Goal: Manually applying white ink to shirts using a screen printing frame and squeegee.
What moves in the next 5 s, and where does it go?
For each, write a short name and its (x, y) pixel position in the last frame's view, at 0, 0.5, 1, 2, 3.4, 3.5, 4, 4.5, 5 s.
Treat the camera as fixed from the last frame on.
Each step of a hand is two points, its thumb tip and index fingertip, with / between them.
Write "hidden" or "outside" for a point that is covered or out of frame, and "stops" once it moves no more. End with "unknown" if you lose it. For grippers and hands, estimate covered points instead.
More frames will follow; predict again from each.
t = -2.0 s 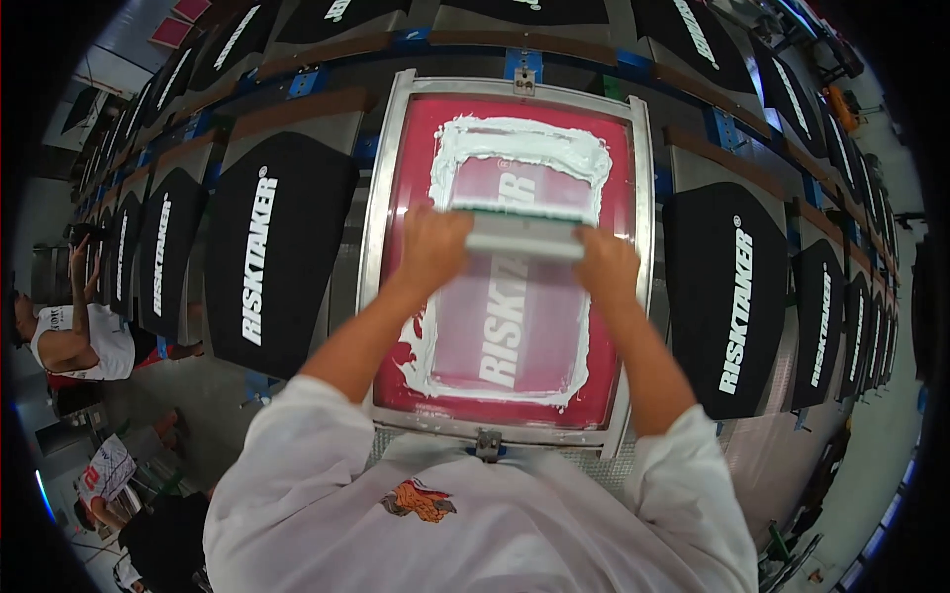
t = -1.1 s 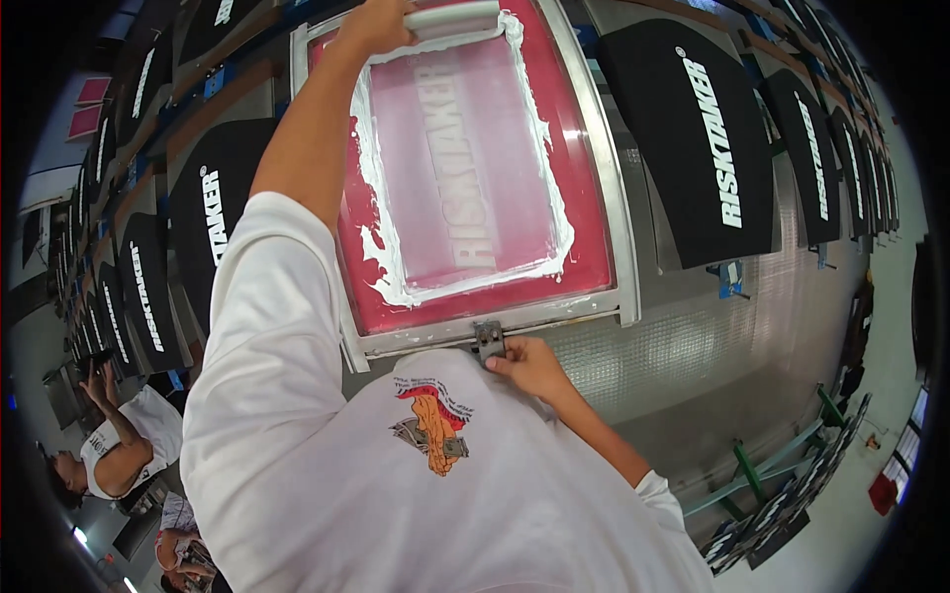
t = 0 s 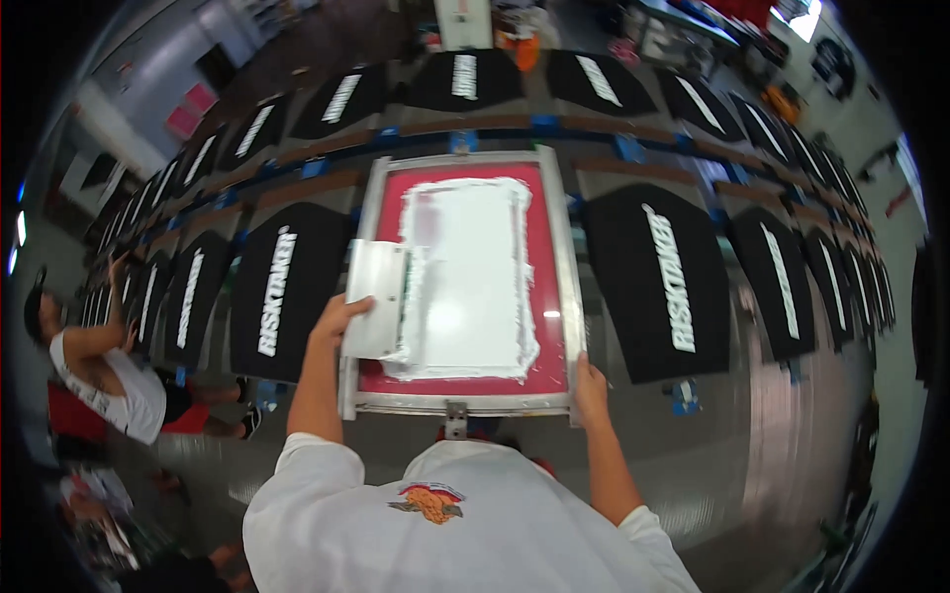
aluminum squeegee with green blade: (378, 299) (539, 276) (584, 273) (685, 292) (659, 281) (641, 225) (675, 331) (678, 347) (642, 194)
metal screen printing frame with pink mesh: (463, 274) (627, 276) (652, 264) (645, 275) stops
left hand: (370, 302)/(370, 299) (540, 277)/(528, 273) (589, 275)/(572, 271) (662, 302)/(673, 290) (630, 291)/(631, 292) (612, 228)/(612, 223) (635, 354)/(644, 332) (635, 350)/(640, 338) (616, 198)/(611, 188)
right hand: (581, 354)/(576, 366) (719, 362)/(703, 373) (734, 329)/(723, 342) (668, 415)/(669, 417) (693, 292)/(685, 276) (674, 232)/(668, 222) (708, 330)/(705, 326) (716, 355)/(702, 338) (671, 203)/(667, 193)

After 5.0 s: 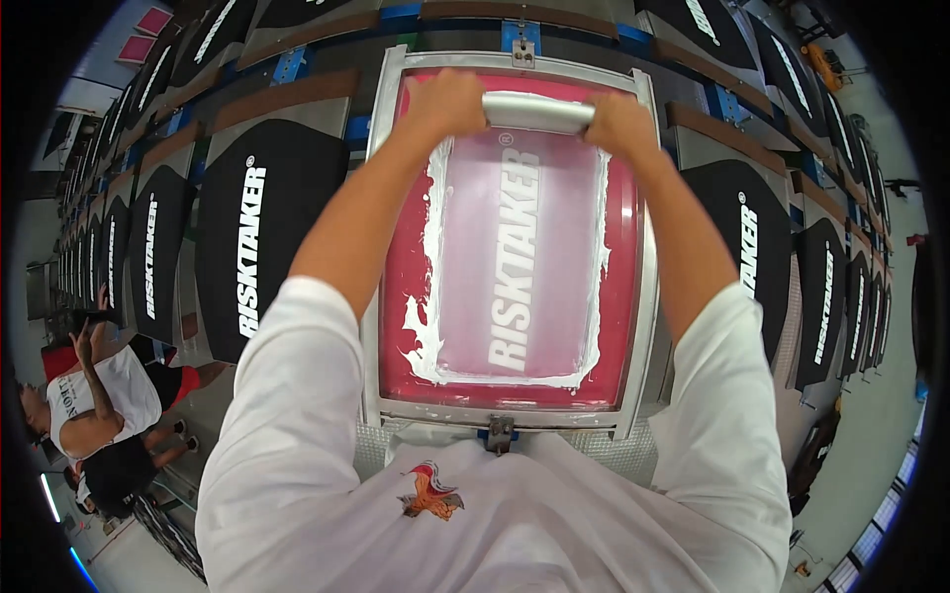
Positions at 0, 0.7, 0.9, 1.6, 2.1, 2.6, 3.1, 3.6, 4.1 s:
aluminum squeegee with green blade: (531, 113) (540, 95) (519, 183) (384, 257) (504, 268) (671, 276) (724, 239) (743, 241) (734, 373)
metal screen printing frame with pink mesh: (514, 242) (512, 235) (516, 232) (502, 229) (639, 265) (736, 281) (746, 283) (723, 275) (734, 277)
left hand: (472, 121)/(474, 105) (516, 105)/(524, 83) (504, 194)/(517, 169) (382, 264)/(376, 252) (505, 281)/(489, 255) (682, 283)/(658, 266) (727, 258)/(709, 229) (731, 237)/(745, 230) (717, 383)/(724, 368)
right hand: (589, 131)/(587, 113) (488, 444)/(493, 439) (490, 433)/(499, 428) (616, 385)/(624, 372) (712, 385)/(692, 381) (776, 359)/(760, 362) (737, 408)/(731, 401) (695, 433)/(693, 430) (763, 382)/(782, 356)

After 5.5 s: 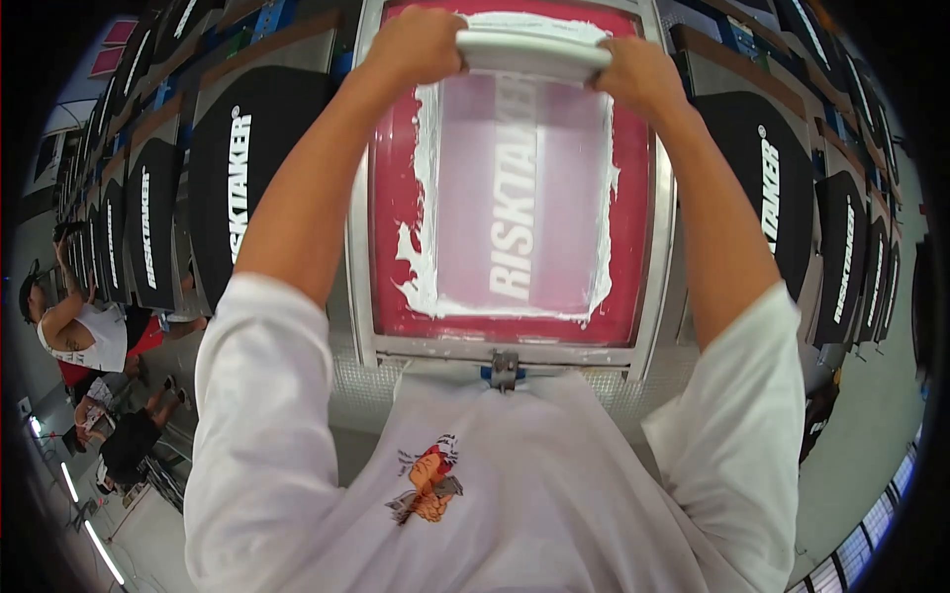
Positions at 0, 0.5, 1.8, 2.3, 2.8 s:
aluminum squeegee with green blade: (531, 53) (510, 175) (509, 320) (377, 198) (474, 206)
metal screen printing frame with pink mesh: (514, 170) (514, 170) (516, 169) (497, 172) (599, 213)
left hand: (452, 59)/(456, 41) (431, 191)/(443, 165) (491, 333)/(511, 317) (381, 200)/(369, 188) (485, 217)/(460, 187)
right hand: (595, 81)/(597, 62) (590, 190)/(575, 168) (488, 366)/(500, 369) (616, 330)/(613, 323) (723, 307)/(704, 303)

